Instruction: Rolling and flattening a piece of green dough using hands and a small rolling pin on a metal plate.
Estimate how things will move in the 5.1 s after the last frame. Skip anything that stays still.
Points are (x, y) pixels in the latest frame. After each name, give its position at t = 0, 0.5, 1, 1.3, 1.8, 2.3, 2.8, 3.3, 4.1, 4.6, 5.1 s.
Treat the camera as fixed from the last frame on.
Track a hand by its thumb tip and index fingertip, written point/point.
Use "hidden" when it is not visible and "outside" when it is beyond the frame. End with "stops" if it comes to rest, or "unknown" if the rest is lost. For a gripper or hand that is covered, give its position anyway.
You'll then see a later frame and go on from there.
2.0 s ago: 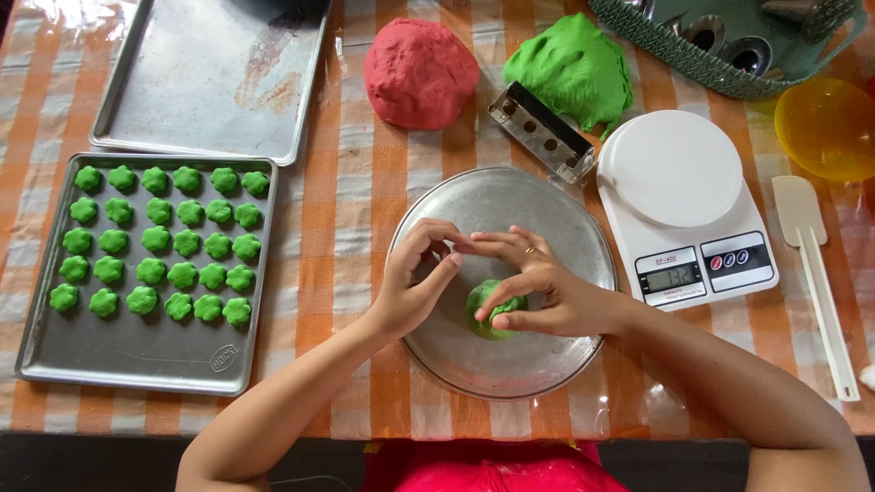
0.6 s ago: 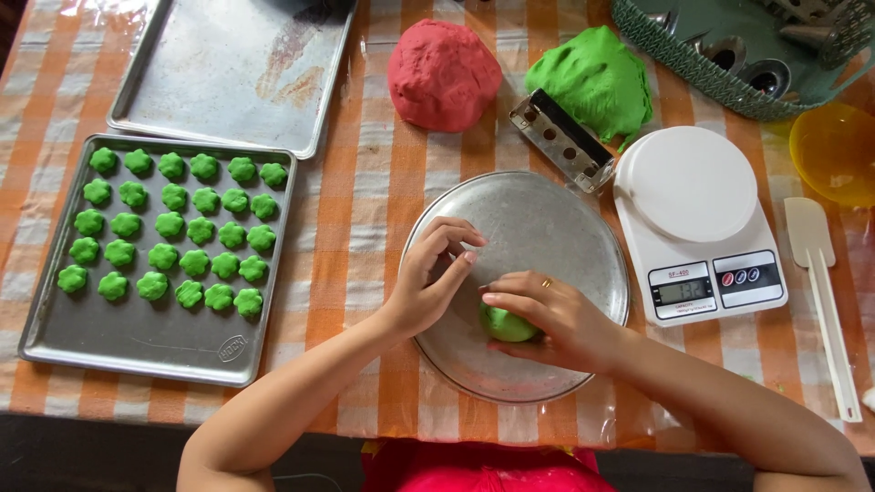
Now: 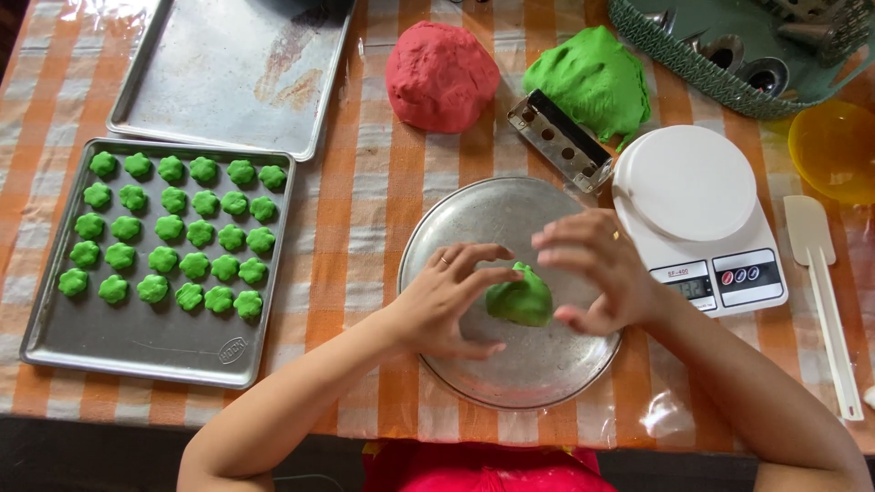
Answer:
small green dough ball: (520, 297) (510, 288) (506, 280) (505, 315) (507, 300) (508, 303) (518, 305) (514, 307) (514, 309) (514, 308) (503, 298)
left hand: (501, 347)/(517, 273) (500, 310)/(495, 270) (481, 268)/(484, 263) (499, 310)/(486, 290) (496, 308)/(483, 281) (507, 310)/(501, 306) (505, 316)/(499, 281) (506, 318)/(502, 292) (502, 340)/(506, 281) (504, 338)/(503, 281) (519, 333)/(500, 258)
right hand: (553, 322)/(534, 261) (541, 297)/(543, 260) (526, 279)/(532, 279) (522, 331)/(517, 294) (513, 320)/(507, 272) (507, 306)/(509, 298) (513, 316)/(509, 287) (514, 313)/(514, 310) (541, 311)/(533, 296) (530, 296)/(527, 290) (506, 345)/(512, 255)

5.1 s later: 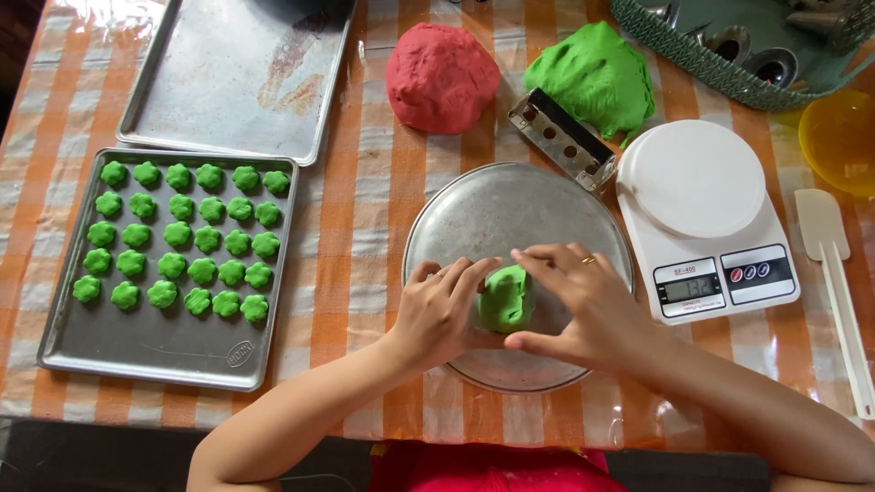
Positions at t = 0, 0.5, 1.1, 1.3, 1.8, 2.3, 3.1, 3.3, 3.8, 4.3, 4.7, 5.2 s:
left hand: (522, 335)/(501, 259) (530, 339)/(499, 259) (488, 348)/(517, 273) (505, 345)/(509, 277) (504, 340)/(504, 281) (518, 327)/(487, 269) (527, 334)/(484, 292) (527, 335)/(487, 287) (516, 324)/(506, 267) (515, 323)/(505, 268) (509, 329)/(503, 257) (504, 326)/(487, 255)
right hand: (509, 347)/(514, 256) (531, 321)/(519, 255) (540, 303)/(577, 310) (508, 331)/(549, 312) (514, 324)/(550, 298) (512, 310)/(517, 267) (504, 314)/(509, 314) (519, 344)/(516, 269) (511, 317)/(514, 289) (510, 306)/(511, 290) (565, 282)/(521, 230) (518, 334)/(514, 258)

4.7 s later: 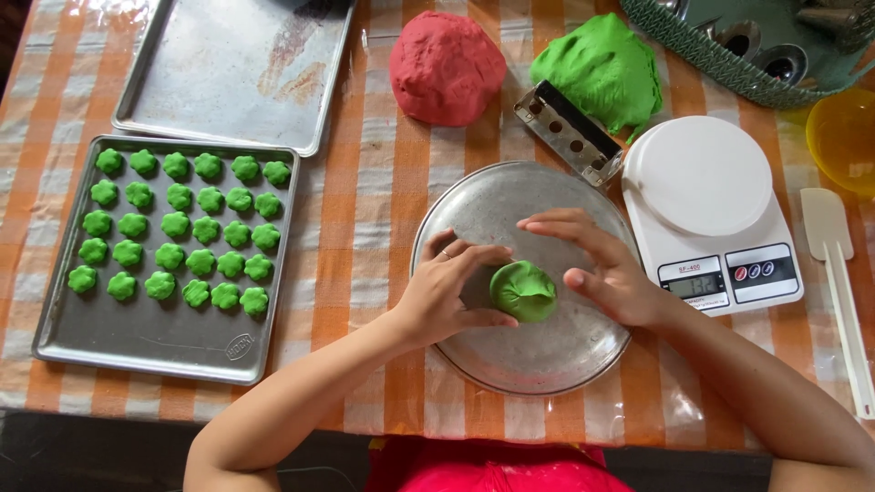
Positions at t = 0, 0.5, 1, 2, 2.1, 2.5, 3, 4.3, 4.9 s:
left hand: (512, 326)/(507, 253) (508, 323)/(492, 251) (510, 315)/(512, 239) (516, 324)/(494, 243) (518, 325)/(500, 243) (519, 326)/(503, 244) (515, 323)/(504, 246) (511, 345)/(492, 223) (513, 345)/(487, 217)
right hand: (572, 280)/(527, 226) (522, 332)/(519, 254) (531, 318)/(518, 262) (530, 304)/(531, 265) (505, 309)/(521, 270) (543, 319)/(536, 309) (550, 296)/(522, 265) (505, 332)/(501, 265) (524, 272)/(501, 237)

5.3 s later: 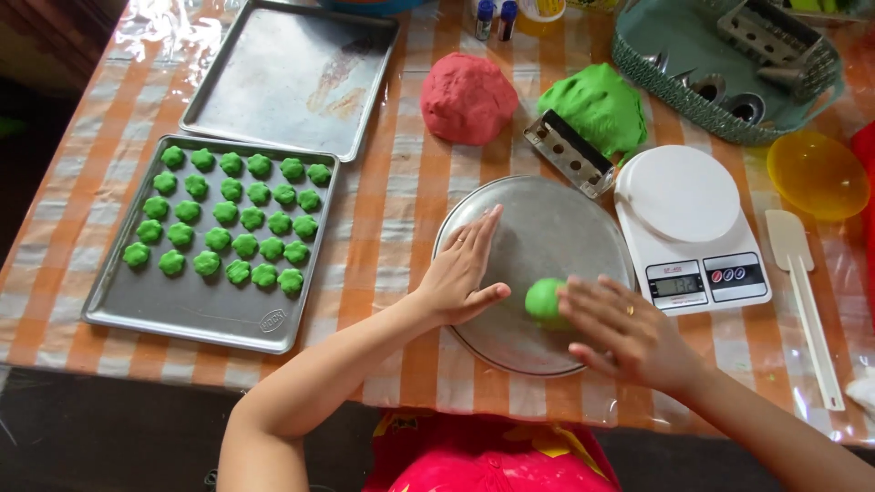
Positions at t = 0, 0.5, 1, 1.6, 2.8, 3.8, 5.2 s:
small green dough ball: (550, 302) (550, 280) (551, 260) (564, 301) (515, 284) (538, 317) hidden
left hand: (512, 296)/(501, 210) (485, 283)/(468, 197) (498, 280)/(483, 203) (507, 287)/(496, 211) (497, 293)/(497, 214) (500, 291)/(500, 215) (505, 289)/(500, 217)
right hand: (565, 351)/(553, 310) (479, 298)/(477, 279) (568, 241)/(532, 227) (561, 328)/(558, 282) (482, 296)/(498, 275) (517, 355)/(500, 349) (483, 312)/(499, 287)

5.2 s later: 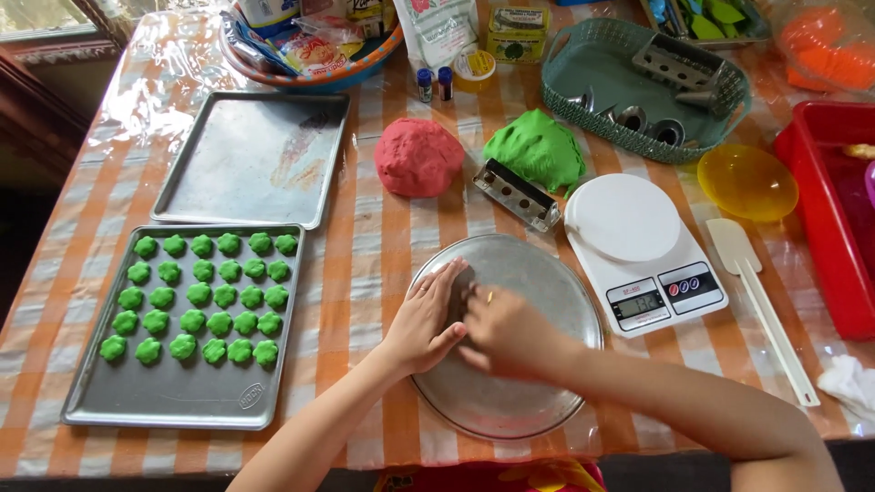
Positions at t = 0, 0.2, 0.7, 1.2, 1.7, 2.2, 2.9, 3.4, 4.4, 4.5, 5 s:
small green dough ball: hidden (511, 349) (497, 301) (544, 311) (509, 351) (521, 288) (551, 296) (515, 355) (541, 319) (536, 299) (511, 341)
right hand: (459, 355)/(471, 328) (497, 390)/(477, 379) (470, 319)/(473, 297) (542, 351)/(536, 287) (477, 418)/(454, 403) (494, 300)/(482, 259) (527, 313)/(530, 259) (508, 425)/(480, 417) (553, 375)/(543, 311) (546, 340)/(530, 264) (514, 441)/(483, 392)

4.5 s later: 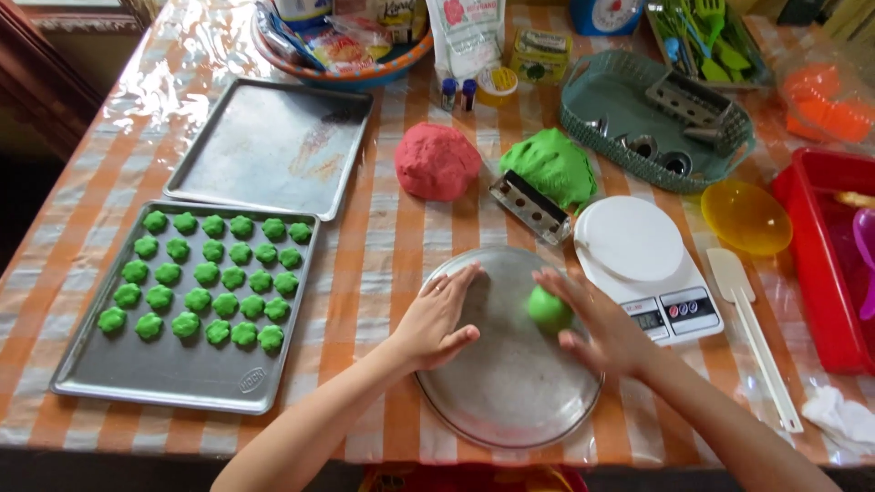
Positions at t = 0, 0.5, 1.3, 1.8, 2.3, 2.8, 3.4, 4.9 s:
small green dough ball: (550, 306) (524, 343) (538, 332) (524, 352) (524, 347) (505, 353) (508, 352) hidden
left hand: (481, 339)/(478, 265) (475, 345)/(475, 266) (483, 337)/(481, 272) (482, 336)/(480, 272) (483, 336)/(480, 274) (483, 337)/(481, 274) (485, 337)/(482, 276) (484, 336)/(485, 282)
right hand: (557, 346)/(546, 272) (520, 442)/(493, 391) (523, 366)/(519, 304) (503, 373)/(492, 336) (513, 376)/(498, 339) (488, 374)/(483, 339) (487, 367)/(480, 340) (492, 345)/(500, 342)

